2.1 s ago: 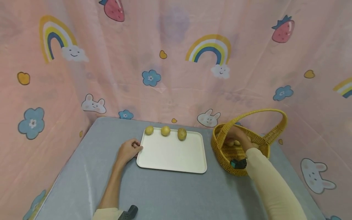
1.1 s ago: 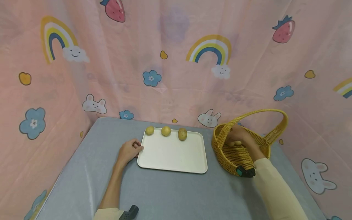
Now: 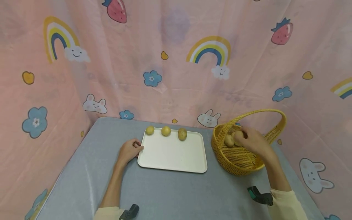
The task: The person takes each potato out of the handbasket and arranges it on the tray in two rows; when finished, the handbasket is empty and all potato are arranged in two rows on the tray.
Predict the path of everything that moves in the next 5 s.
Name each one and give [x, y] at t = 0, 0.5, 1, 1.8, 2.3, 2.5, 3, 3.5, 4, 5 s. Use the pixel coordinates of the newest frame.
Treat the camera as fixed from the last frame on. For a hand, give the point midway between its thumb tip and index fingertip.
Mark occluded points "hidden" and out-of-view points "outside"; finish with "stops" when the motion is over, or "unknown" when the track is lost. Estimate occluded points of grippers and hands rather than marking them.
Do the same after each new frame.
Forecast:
yellow-brown potato: [238, 137] [222, 140] [206, 137] [198, 136] stops
right hand: [240, 136] [224, 139] [209, 135] [203, 131] [203, 128] [204, 127] [202, 128] [201, 131] [215, 133] [238, 132]

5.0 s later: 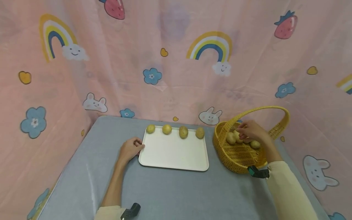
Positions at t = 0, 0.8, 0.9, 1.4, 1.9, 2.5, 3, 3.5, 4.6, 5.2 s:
yellow-brown potato: [230, 138] [230, 138] [230, 138] [230, 139] [232, 138] [237, 135] [237, 137] [204, 143] [151, 155] [146, 156]
right hand: [240, 129] [234, 134] [233, 135] [232, 140] [238, 140] [239, 136] [237, 134] [206, 139] [154, 152] [151, 153]

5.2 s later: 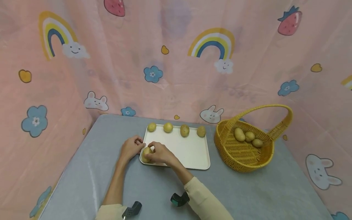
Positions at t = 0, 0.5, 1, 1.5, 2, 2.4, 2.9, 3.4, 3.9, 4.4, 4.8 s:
right hand: [152, 152] [151, 151] [152, 151] [159, 146] [171, 141] [187, 137] [213, 132] [230, 131] [241, 130] [243, 129] [240, 129]

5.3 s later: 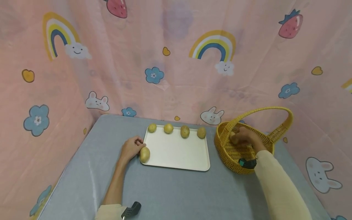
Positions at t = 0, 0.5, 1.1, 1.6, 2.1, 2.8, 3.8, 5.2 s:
yellow-brown potato: [235, 138] [236, 137] [239, 134] [243, 136] [223, 143] [177, 153] [166, 157] [167, 157]
right hand: [238, 139] [238, 137] [242, 134] [244, 137] [225, 142] [180, 150] [170, 157] [173, 156]

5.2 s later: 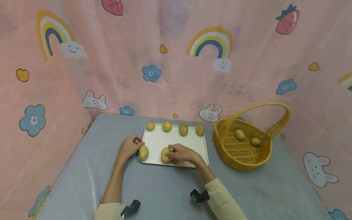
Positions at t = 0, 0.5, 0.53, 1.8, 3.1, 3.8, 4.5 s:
right hand: [172, 154] [170, 154] [170, 154] [190, 145] [245, 123] [241, 130] [241, 133]

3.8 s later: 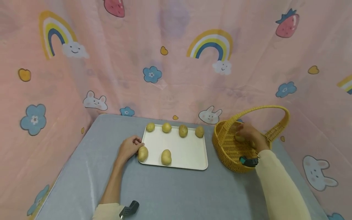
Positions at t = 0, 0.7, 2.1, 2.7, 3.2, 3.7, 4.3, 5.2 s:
yellow-brown potato: [240, 137] [240, 139] [219, 146] [193, 155] [183, 160] stops
right hand: [241, 132] [241, 135] [222, 140] [194, 150] [186, 155] [186, 155] [189, 153] [223, 143]

